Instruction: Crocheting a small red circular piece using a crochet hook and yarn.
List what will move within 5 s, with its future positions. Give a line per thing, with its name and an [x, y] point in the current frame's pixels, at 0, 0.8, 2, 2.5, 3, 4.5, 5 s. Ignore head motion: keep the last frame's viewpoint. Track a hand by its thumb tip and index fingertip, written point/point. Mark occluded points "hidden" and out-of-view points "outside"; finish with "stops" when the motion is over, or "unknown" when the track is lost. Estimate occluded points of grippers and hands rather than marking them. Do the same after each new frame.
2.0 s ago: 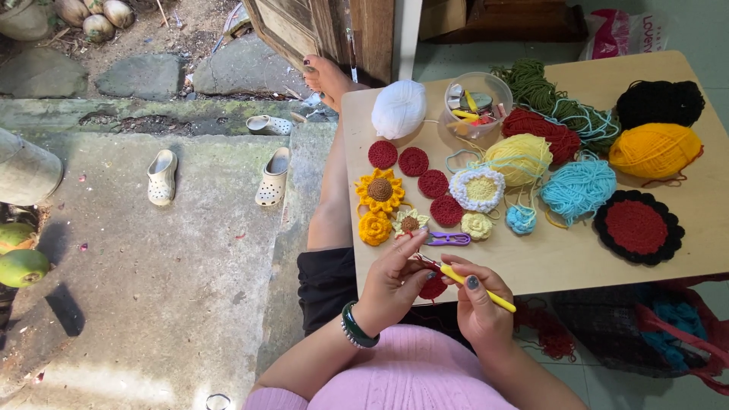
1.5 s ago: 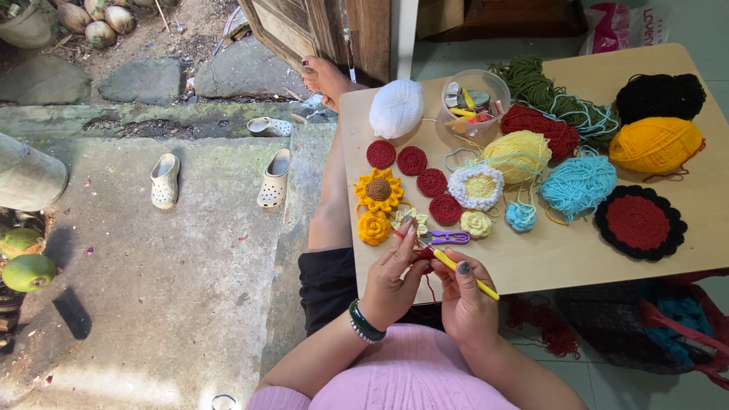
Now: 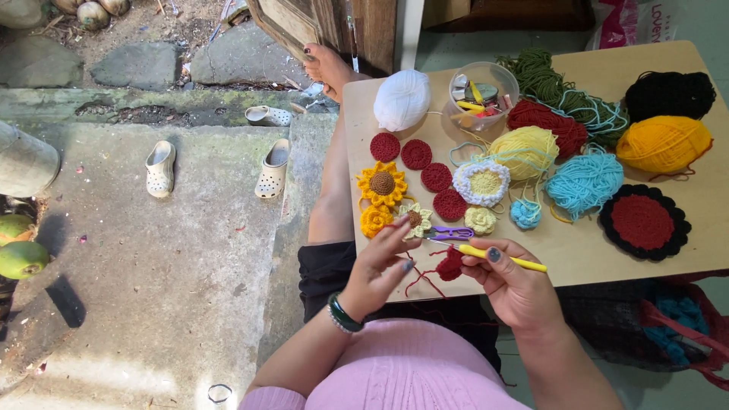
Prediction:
yellow crochet hook: [490, 256] [501, 265] [508, 258] [523, 256] [519, 255] [487, 279] [499, 257]
small red crochet piece in progress: [451, 264] [461, 268] [466, 253] [478, 253] [474, 254] [461, 301] [456, 255]
red yarn strand: [408, 257] [410, 241] [383, 294] [385, 294] [374, 268] [375, 261] [421, 252]
left hand: [411, 264]/[408, 223] [416, 256]/[432, 226] [420, 245]/[422, 196] [387, 225]/[412, 185] [327, 174]/[347, 158] [369, 278]/[365, 165] [455, 262]/[454, 219]
right hand: [492, 251]/[474, 240] [498, 263]/[486, 250] [507, 254]/[499, 234] [523, 252]/[512, 239] [519, 251]/[508, 240] [487, 276]/[462, 254] [499, 250]/[484, 243]

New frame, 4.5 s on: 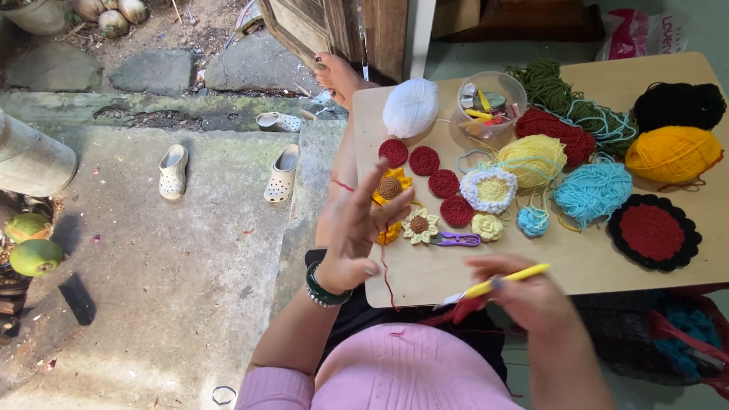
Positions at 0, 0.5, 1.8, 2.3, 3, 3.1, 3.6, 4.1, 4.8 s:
yellow crochet hook: [494, 284] [506, 262] [492, 266] [492, 267] [483, 265] [481, 266] [486, 269] [521, 289] [506, 284]
small red crochet piece in progress: [468, 305] [464, 259] [452, 267] [452, 266] [446, 258] [446, 259] [449, 267] [455, 298] [459, 290]
red yarn strand: [384, 262] [429, 255] [417, 235] [416, 234] [414, 232] [410, 230] [420, 235] [441, 262] [438, 249]
left hand: [377, 279]/[374, 169] [463, 266]/[462, 222] [443, 265]/[451, 219] [451, 269]/[454, 224] [449, 263]/[446, 223] [451, 263]/[441, 218] [448, 263]/[445, 225] [447, 290]/[455, 251] [454, 279]/[464, 263]
right hand: [494, 281]/[470, 258] [507, 255]/[492, 247] [493, 262]/[482, 251] [494, 261]/[481, 251] [483, 260]/[473, 248] [480, 263]/[473, 249] [486, 270]/[476, 254] [523, 290]/[508, 278] [506, 280]/[491, 274]

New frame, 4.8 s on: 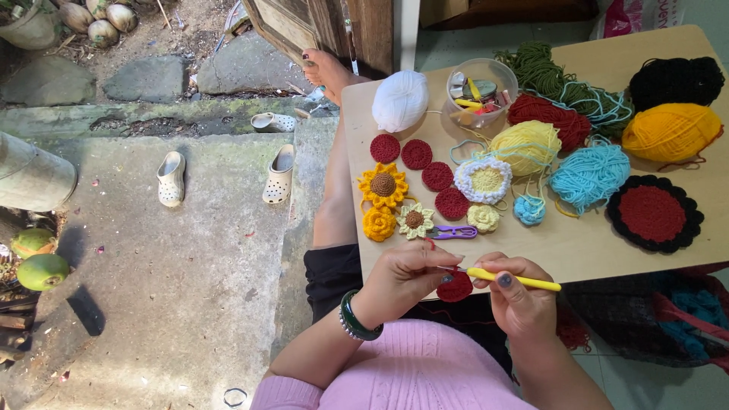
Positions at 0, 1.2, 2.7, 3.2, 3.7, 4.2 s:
yellow crochet hook: [501, 278] [488, 261] [499, 255] [506, 252] [493, 255] [494, 254]
small red crochet piece in progress: [453, 286] [449, 261] [461, 261] [466, 257] [453, 252] [453, 250]
red yarn strand: [431, 246] [433, 237] [409, 258] [394, 278] [445, 224] [433, 219]
left hand: [448, 275]/[458, 259] [444, 259]/[444, 224] [413, 218]/[429, 200] [434, 245]/[435, 187] [455, 266]/[439, 193] [450, 250]/[449, 200]
right hand: [501, 274]/[486, 268] [490, 261]/[482, 247] [502, 253]/[491, 243] [511, 252]/[499, 235] [493, 253]/[485, 237] [494, 252]/[487, 236]

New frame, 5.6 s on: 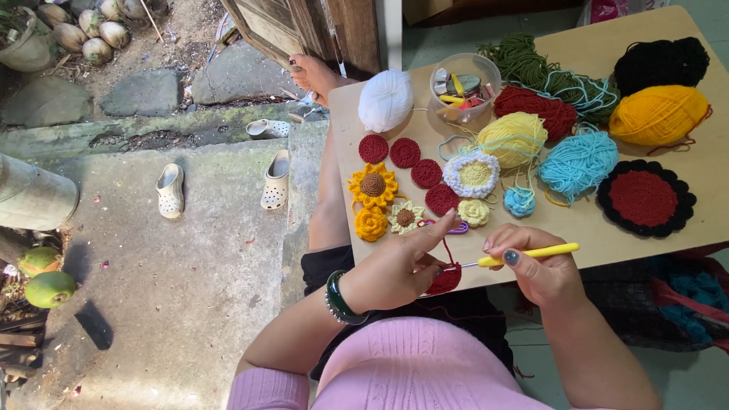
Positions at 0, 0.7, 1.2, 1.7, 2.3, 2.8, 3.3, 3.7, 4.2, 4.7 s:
yellow crochet hook: [515, 257] [485, 240] [486, 240] [496, 238] [533, 234] [539, 236] [515, 235] [515, 235] [499, 233] [498, 234]
small red crochet piece in progress: [443, 279] [446, 241] [453, 254] [460, 249] [491, 242] [498, 242] [474, 245] [471, 240] [457, 240] [457, 241]
red yarn strand: [447, 247] [404, 215] [396, 259] [374, 243] [367, 249] [366, 250] [367, 261] [369, 277] [372, 281] [402, 248]
left hand: [430, 267]/[453, 211] [440, 251]/[418, 196] [385, 228]/[398, 180] [318, 180]/[332, 167] [373, 182]/[377, 133] [298, 192]/[295, 197] [372, 238]/[377, 247] [387, 219]/[394, 210] [397, 229]/[406, 225] [411, 235]/[396, 215]
right hand: [510, 254]/[495, 253] [489, 237]/[478, 227] [496, 236]/[480, 229] [504, 235]/[489, 226] [536, 230]/[526, 223] [543, 230]/[533, 224] [521, 234]/[507, 224] [518, 232]/[505, 218] [501, 229]/[488, 217] [500, 230]/[488, 219]

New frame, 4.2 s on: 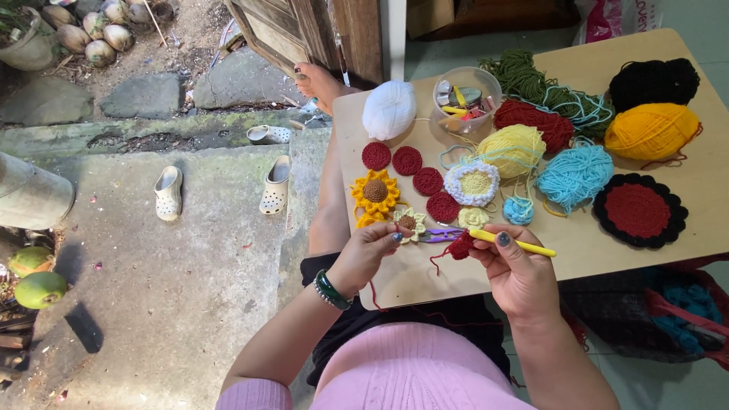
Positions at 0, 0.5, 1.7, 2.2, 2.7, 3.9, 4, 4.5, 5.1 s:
yellow crochet hook: [501, 240] [500, 241] [464, 275] [451, 281] [452, 281] [444, 282] [444, 282] [440, 279] [431, 292]
small red crochet piece in progress: [460, 246] [460, 247] [440, 302] [428, 307] [431, 306] [423, 308] [423, 308] [420, 308] [413, 317]
red yarn strand: [375, 285] [405, 253] [406, 249] [426, 251] [419, 254] [412, 258] [413, 257] [419, 244] [415, 249]
left hand: [401, 234]/[409, 231] [415, 240]/[401, 220] [415, 288]/[442, 270] [404, 293]/[444, 232] [375, 279]/[442, 229] [378, 324]/[441, 234] [381, 323]/[441, 234] [382, 289]/[446, 205] [409, 227]/[443, 189]
right hand: [503, 236]/[491, 224] [502, 237]/[490, 227] [468, 267]/[452, 267] [448, 277]/[436, 276] [450, 277]/[438, 278] [443, 277]/[430, 276] [443, 278]/[431, 277] [432, 275]/[422, 278] [427, 289]/[422, 288]

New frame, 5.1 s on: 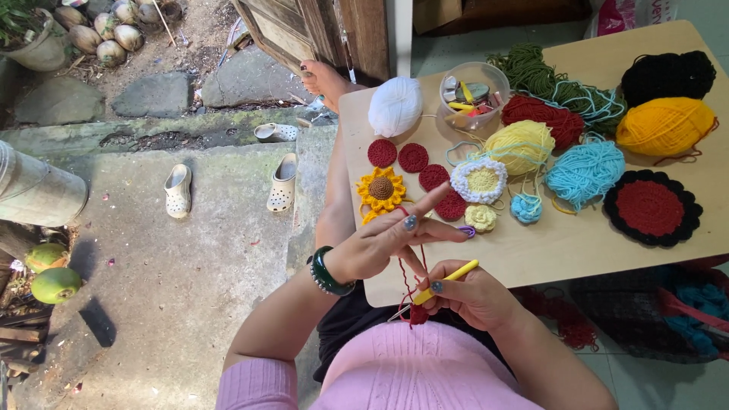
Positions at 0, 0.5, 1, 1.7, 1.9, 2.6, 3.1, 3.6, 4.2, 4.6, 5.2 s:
yellow crochet hook: [436, 288] [421, 290] [462, 292] [468, 287] [453, 275] [446, 282] [471, 276] [496, 271] [500, 268] [449, 293] [496, 247]
small red crochet piece in progress: [418, 313] [404, 313] [439, 318] [440, 315] [431, 305] [428, 311] [448, 306] [468, 298] [471, 295] [435, 322] [461, 262]
red yarn strand: [419, 245] [418, 239] [427, 268] [422, 239] [414, 246] [425, 253] [385, 231] [389, 228] [340, 220] [407, 245] [378, 223]
left hand: [413, 222]/[447, 185] [427, 217]/[468, 214] [436, 298]/[415, 315] [330, 182]/[365, 156] [303, 169]/[311, 158] [411, 278]/[414, 217] [279, 188]/[298, 174] [275, 199]/[299, 183] [313, 292]/[391, 195] [423, 357]/[460, 240] [410, 272]/[415, 207]
right hand: [432, 285]/[427, 284] [416, 287]/[408, 281] [461, 292]/[435, 231] [468, 285]/[454, 284] [451, 270]/[438, 272] [445, 277]/[430, 276] [472, 270]/[456, 269] [500, 264]/[483, 260] [502, 264]/[473, 242] [451, 289]/[416, 270] [500, 242]/[484, 235]

